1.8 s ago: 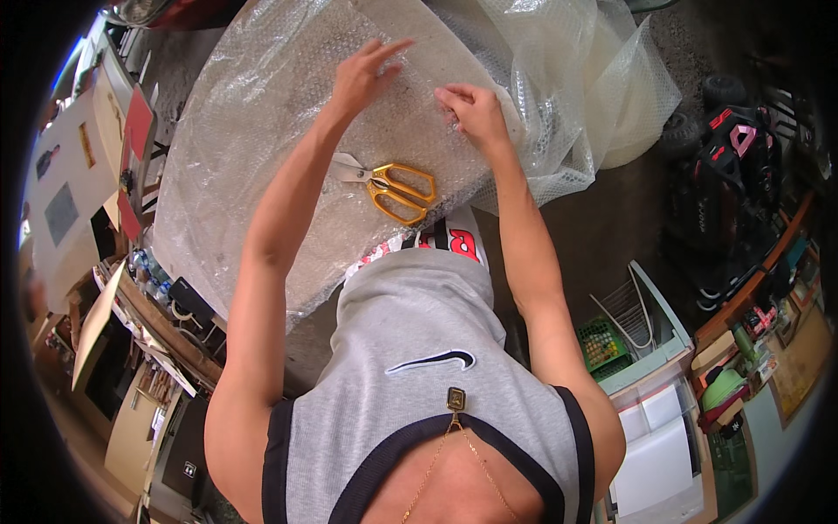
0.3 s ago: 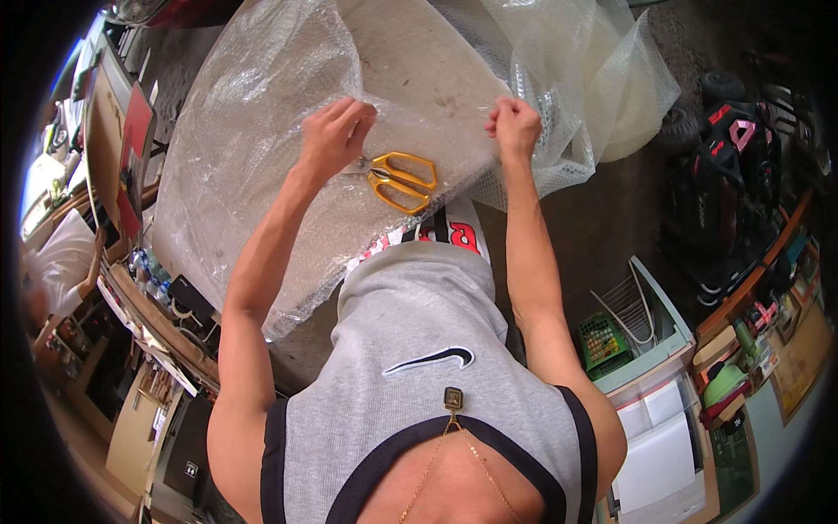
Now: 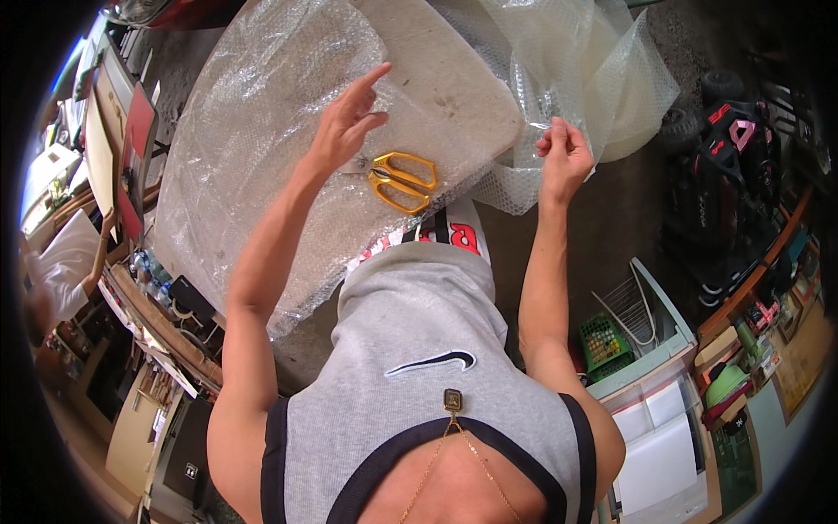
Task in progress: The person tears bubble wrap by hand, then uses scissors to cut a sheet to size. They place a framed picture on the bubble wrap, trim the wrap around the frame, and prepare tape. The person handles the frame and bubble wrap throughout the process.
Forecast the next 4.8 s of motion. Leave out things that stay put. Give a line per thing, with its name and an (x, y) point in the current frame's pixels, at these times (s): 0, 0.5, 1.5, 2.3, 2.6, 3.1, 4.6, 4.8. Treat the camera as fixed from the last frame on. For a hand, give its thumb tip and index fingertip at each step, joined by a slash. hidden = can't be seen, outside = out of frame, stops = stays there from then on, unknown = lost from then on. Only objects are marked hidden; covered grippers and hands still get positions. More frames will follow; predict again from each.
clear bubble wrap sheet: (278, 157) (281, 159) (273, 153) (266, 155) (258, 159) (261, 149) (251, 150) (241, 155)
left hand: (388, 113)/(391, 82) (378, 98)/(391, 122) (388, 96)/(394, 89) (382, 113)/(385, 110) (383, 136)/(386, 128) (324, 64)/(342, 82) (243, 20)/(235, 27) (231, 29)/(218, 39)
right hand: (552, 123)/(547, 121) (420, 104)/(415, 97) (396, 54)/(392, 66) (411, 57)/(410, 59) (434, 4)/(437, 0) (344, 86)/(341, 79) (274, 4)/(271, 16) (255, 11)/(258, 23)

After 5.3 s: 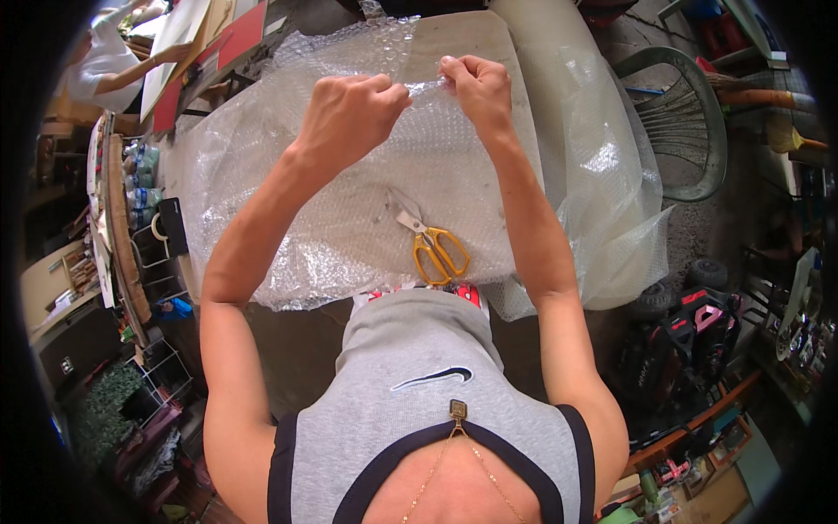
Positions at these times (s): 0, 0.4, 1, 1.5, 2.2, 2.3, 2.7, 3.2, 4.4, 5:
clear bubble wrap sheet: (347, 177) (350, 191) (350, 197) (350, 197) (336, 216) (329, 216) (315, 221) (307, 226) (291, 232) (288, 237)
left hand: (409, 104)/(393, 103) (400, 141)/(385, 141) (392, 142)/(381, 145) (392, 151)/(379, 155) (344, 103)/(360, 112) (348, 103)/(359, 116) (356, 100)/(363, 114) (364, 139)/(356, 138) (317, 91)/(316, 100) (310, 95)/(311, 124)
right hand: (445, 60)/(441, 74) (452, 72)/(449, 88) (465, 74)/(461, 93) (482, 77)/(477, 95) (344, 132)/(349, 132) (349, 135)/(352, 135) (416, 145)/(415, 136) (412, 117)/(409, 112) (332, 115)/(332, 105) (333, 118)/(317, 109)

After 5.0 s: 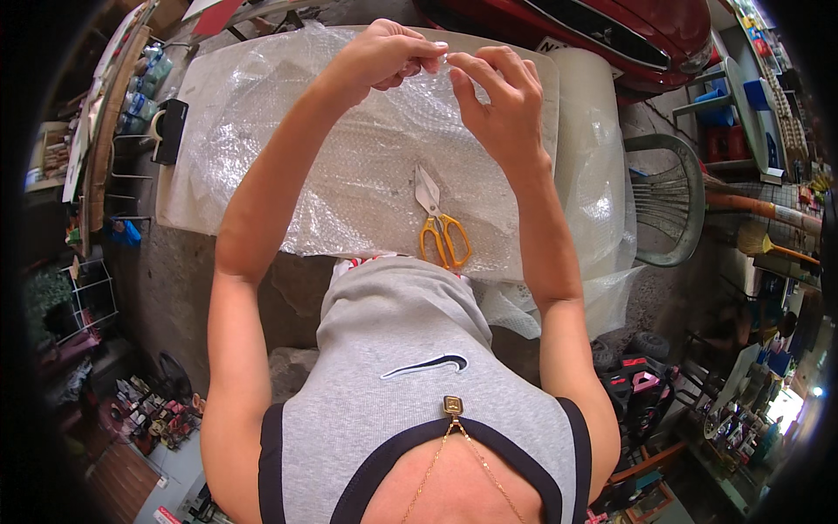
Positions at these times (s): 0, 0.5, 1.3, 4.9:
clear bubble wrap sheet: (354, 155) (353, 155) (353, 152) (315, 168)
left hand: (448, 47)/(431, 69) (442, 39)/(431, 64) (428, 41)/(428, 81) (300, 109)/(305, 110)
right hand: (456, 73)/(453, 59) (461, 83)/(459, 76) (451, 89)/(458, 83) unknown

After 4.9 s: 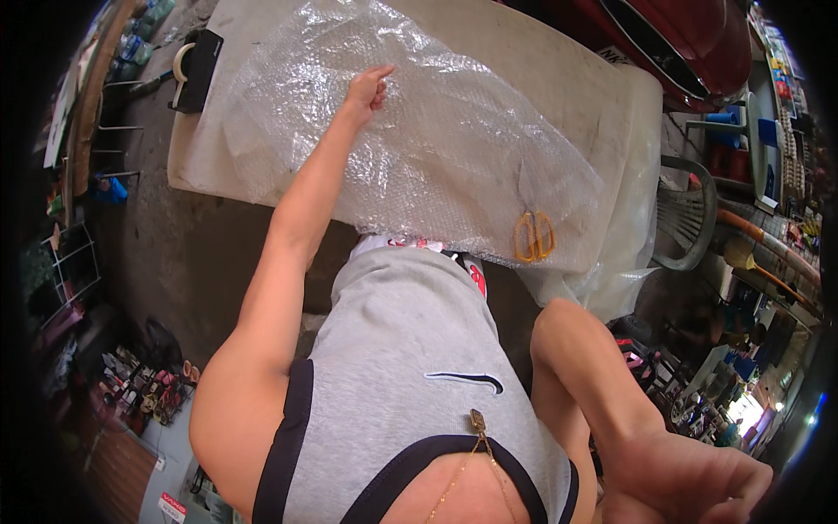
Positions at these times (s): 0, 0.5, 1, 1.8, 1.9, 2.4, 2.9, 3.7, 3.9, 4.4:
clear bubble wrap sheet: (399, 138) (404, 118) (392, 122) (385, 130) (385, 128) (373, 120) (373, 110) (374, 106) (373, 110) (383, 112)
left hand: (393, 68)/(392, 69) (395, 38)/(399, 45) (390, 52)/(395, 54) (306, 60)/(316, 54) (308, 60)/(318, 55) (396, 30)/(387, 45) (389, 21)/(387, 39) (386, 26)/(382, 50) (415, 44)/(402, 64) (407, 48)/(405, 64)

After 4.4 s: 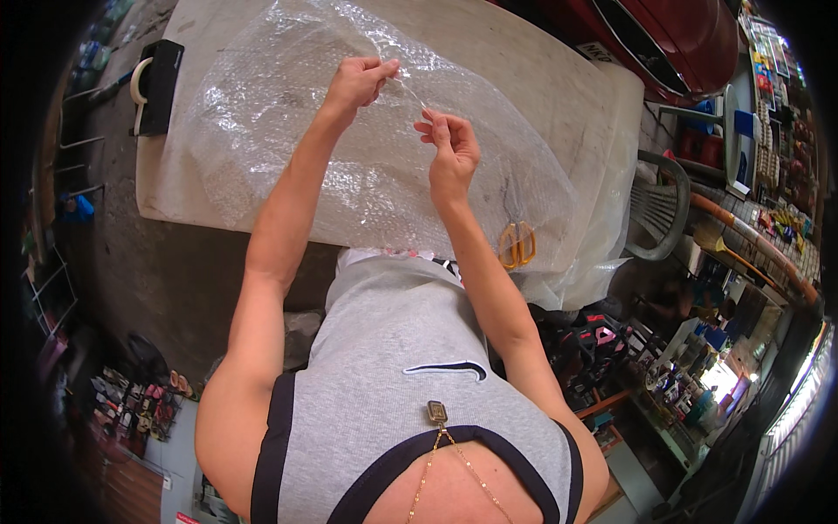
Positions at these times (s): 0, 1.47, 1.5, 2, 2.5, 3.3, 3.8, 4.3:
left hand: (397, 61)/(395, 79) (324, 93)/(335, 97) (326, 94)/(336, 98) (364, 80)/(369, 95) (387, 89)/(388, 100) (367, 95)/(375, 104) (365, 94)/(372, 104) (367, 95)/(370, 109)
right hand: (438, 119)/(433, 117) (385, 95)/(415, 82) (385, 93)/(413, 80) (398, 88)/(403, 85) (408, 118)/(408, 115) (398, 142)/(410, 131) (406, 134)/(408, 132) (426, 142)/(423, 136)

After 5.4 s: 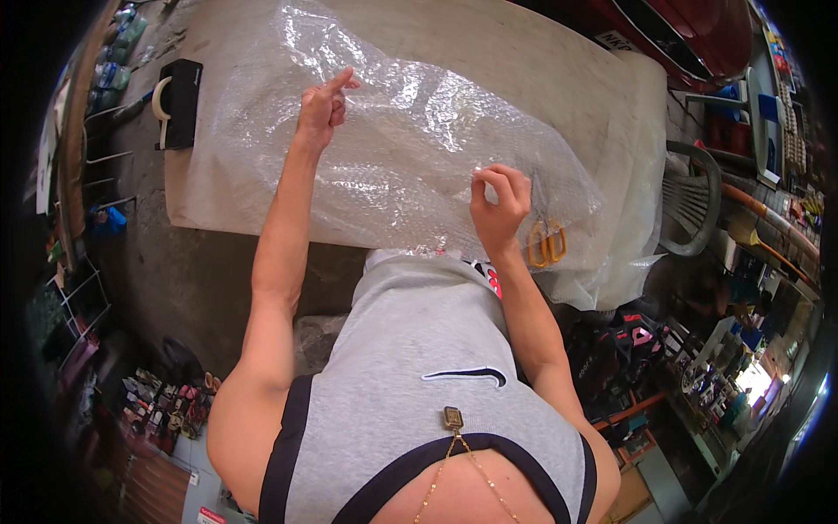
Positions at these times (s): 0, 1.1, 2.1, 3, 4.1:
clear bubble wrap sheet: (393, 144) (385, 164) (382, 169) (393, 167) (404, 165)
left hand: (348, 71)/(353, 83) (373, 108)/(369, 110) (347, 118)/(356, 122) (341, 116)/(356, 117) (263, 84)/(258, 97)
right hand: (481, 178)/(481, 178) (354, 99)/(355, 88) (381, 133)/(374, 121) (389, 159)/(405, 128) (419, 189)/(413, 191)

